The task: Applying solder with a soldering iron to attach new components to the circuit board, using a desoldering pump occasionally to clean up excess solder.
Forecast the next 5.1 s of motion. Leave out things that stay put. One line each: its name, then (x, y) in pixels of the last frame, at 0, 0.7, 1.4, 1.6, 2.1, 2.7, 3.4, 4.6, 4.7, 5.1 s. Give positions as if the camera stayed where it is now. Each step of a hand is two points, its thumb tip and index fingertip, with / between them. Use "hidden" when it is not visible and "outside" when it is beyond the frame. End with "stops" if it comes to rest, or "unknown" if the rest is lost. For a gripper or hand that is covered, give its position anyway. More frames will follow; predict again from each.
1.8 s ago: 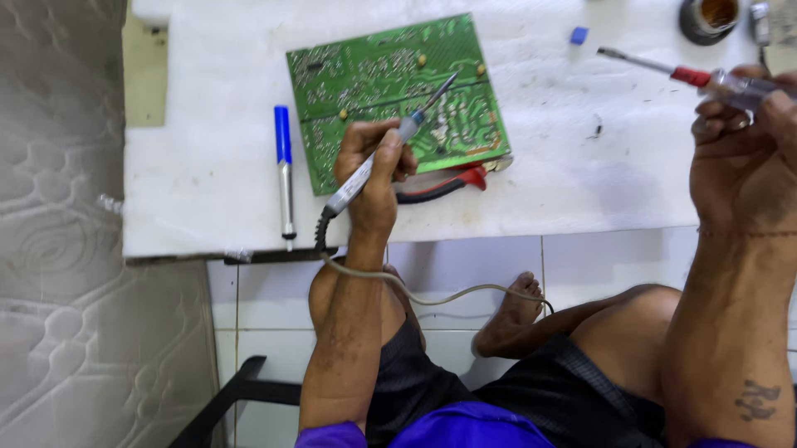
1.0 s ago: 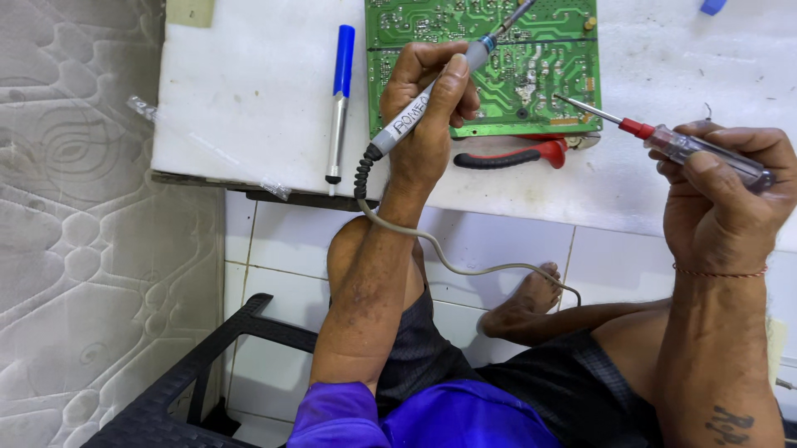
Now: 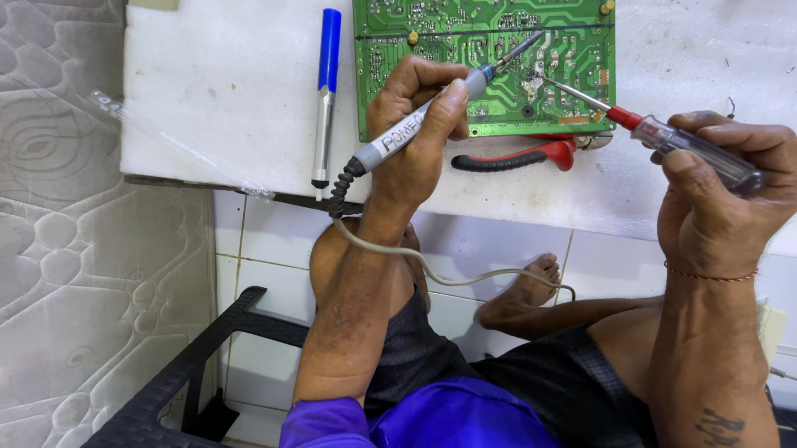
gray soldering iron: (442, 105) (440, 110) (441, 109) (441, 108) (446, 112) (447, 112) (473, 123) (477, 116) stops
screwdriver with clear and red handle: (648, 131) (632, 137) (636, 138) (648, 134) (655, 131) (631, 128) (707, 153) (693, 157) (689, 157) (696, 152)
left hand: (458, 88)/(465, 81) (459, 91)/(464, 89) (459, 90)/(464, 89) (459, 90)/(464, 89) (462, 92)/(467, 91) (465, 92)/(470, 91) (493, 107)/(498, 104) (496, 99)/(499, 99) stops
right hand: (668, 155)/(716, 140) (639, 167)/(687, 156) (642, 167)/(686, 157) (655, 169)/(706, 157) (663, 168)/(719, 152) (644, 153)/(685, 140) (738, 183)/(767, 165) (723, 177)/(757, 169) (719, 176)/(752, 168) (726, 169)/(757, 163)

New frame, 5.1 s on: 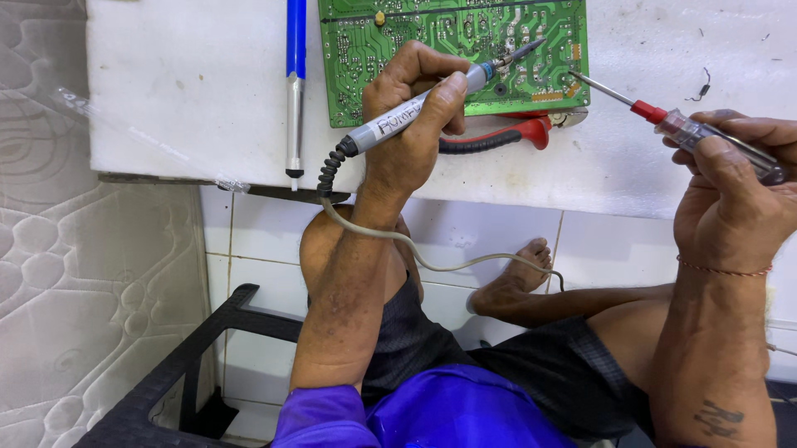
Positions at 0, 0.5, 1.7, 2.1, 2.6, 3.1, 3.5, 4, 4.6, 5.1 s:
gray soldering iron: (442, 96) (422, 92) (433, 100) (440, 97) stops
screwdriver with clear and red handle: (673, 124) (658, 128) (682, 125) (656, 128) (636, 121) (622, 126) (631, 126) (606, 135) (605, 140) (616, 136)
left hand: (460, 77)/(465, 77) (436, 73)/(442, 70) (450, 83)/(456, 80) (457, 80)/(463, 75) stops
right hand: (702, 140)/(732, 133) (694, 153)/(710, 132) (721, 150)/(723, 129) (691, 149)/(713, 131) (669, 140)/(693, 124) (649, 139)/(678, 134) (646, 148)/(691, 141) (622, 161)/(641, 163) (631, 158)/(624, 174) (632, 163)/(648, 164)

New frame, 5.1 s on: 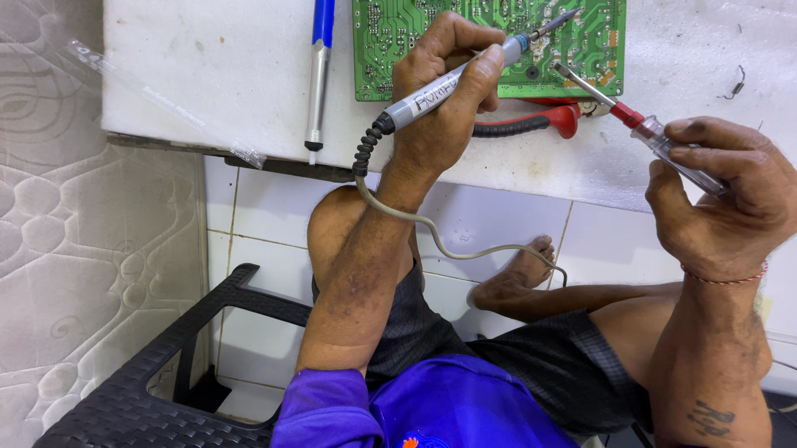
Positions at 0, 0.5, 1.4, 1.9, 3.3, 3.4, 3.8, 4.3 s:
screwdriver with clear and red handle: (646, 128) (647, 127) (623, 133) (621, 138) (626, 129) (624, 131) (623, 132) outside
right hand: (660, 157)/(679, 158) (666, 149)/(695, 149) (630, 150)/(642, 131) (624, 163)/(630, 144) (630, 156)/(634, 138) (627, 158)/(632, 139) (627, 159)/(631, 142) outside

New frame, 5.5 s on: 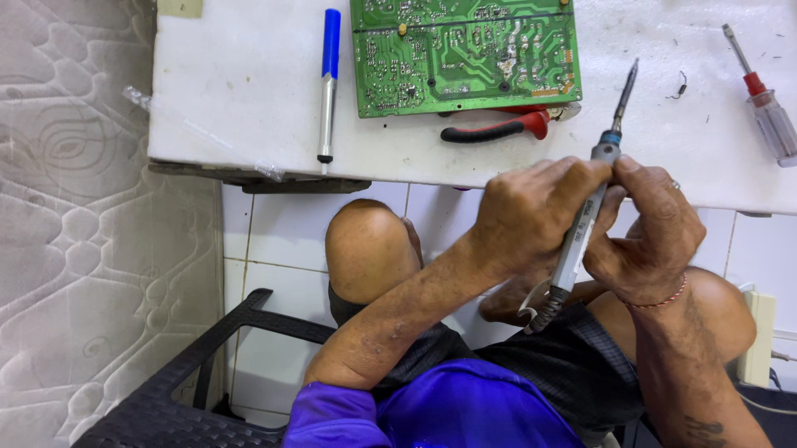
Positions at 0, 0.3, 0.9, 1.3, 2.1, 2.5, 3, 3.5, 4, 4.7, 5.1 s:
gray soldering iron: (595, 189) (443, 158) (438, 88) (424, 66) (300, 152) (343, 219) (413, 81) (417, 69) (405, 58) stops
blue and silver desoldering pump: (329, 90) (329, 90) (329, 90) (329, 90) (331, 78) outside (547, 45) (634, 97) (648, 92) (644, 96) (644, 97)
left hand: (616, 191)/(608, 175) (453, 151)/(443, 145) (454, 75)/(439, 82) (436, 55)/(424, 59) (261, 219)/(259, 191) (301, 294)/(324, 260) (414, 67)/(401, 79) (423, 54)/(407, 62) (417, 45)/(400, 53) stops
right hand: (622, 188)/(626, 164) (629, 183)/(668, 150) (656, 139)/(665, 116) (648, 134)/(661, 121) (329, 127)/(307, 117) (452, 36)/outside unknown

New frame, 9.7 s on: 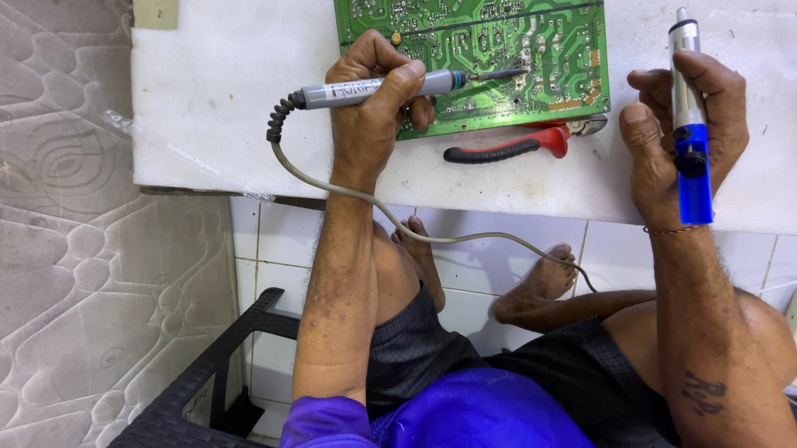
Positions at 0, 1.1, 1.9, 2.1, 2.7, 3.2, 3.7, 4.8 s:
blue and silver desoldering pump: (689, 118) (691, 116) (756, 134) (771, 137) (750, 140) (719, 118) (726, 108) (708, 105)
right hand: (632, 105)/(679, 59) (632, 104)/(682, 58) outside outside/(794, 51) outside/(793, 91) (786, 72)/(758, 62) (788, 59)/(745, 26) (774, 55)/(743, 50)

